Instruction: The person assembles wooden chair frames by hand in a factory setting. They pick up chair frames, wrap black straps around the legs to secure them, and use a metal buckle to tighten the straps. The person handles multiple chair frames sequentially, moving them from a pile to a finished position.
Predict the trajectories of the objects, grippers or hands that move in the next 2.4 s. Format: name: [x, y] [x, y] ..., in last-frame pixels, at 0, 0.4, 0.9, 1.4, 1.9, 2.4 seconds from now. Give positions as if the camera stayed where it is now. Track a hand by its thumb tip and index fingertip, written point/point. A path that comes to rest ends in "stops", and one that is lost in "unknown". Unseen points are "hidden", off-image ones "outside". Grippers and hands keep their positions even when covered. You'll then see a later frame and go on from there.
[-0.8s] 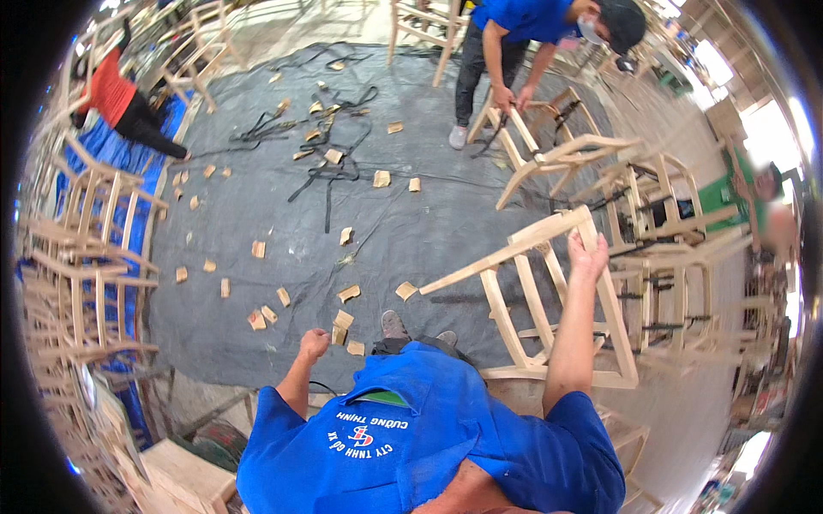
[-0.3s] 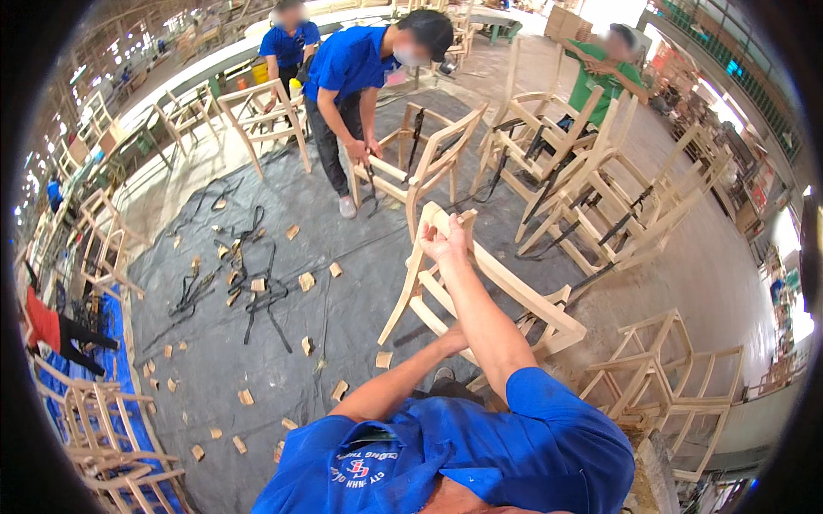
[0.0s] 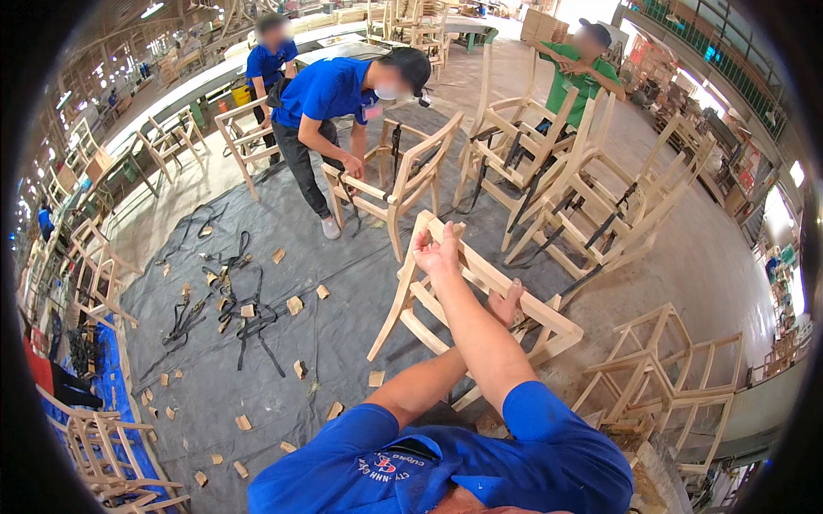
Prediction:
light wooden chair frame: [469, 306] [452, 291] [404, 299] [318, 361] [315, 377] [315, 374]
left hand: [528, 284]/[528, 293] [494, 245]/[496, 252] [342, 245]/[345, 254] [243, 372]/[237, 375] [240, 392]/[231, 400] [332, 409]/[320, 404]
right hand: [458, 221]/[436, 233] [484, 237]/[465, 229] [568, 355]/[565, 350] [463, 363]/[464, 353] [442, 394]/[442, 386] [423, 394]/[425, 393]

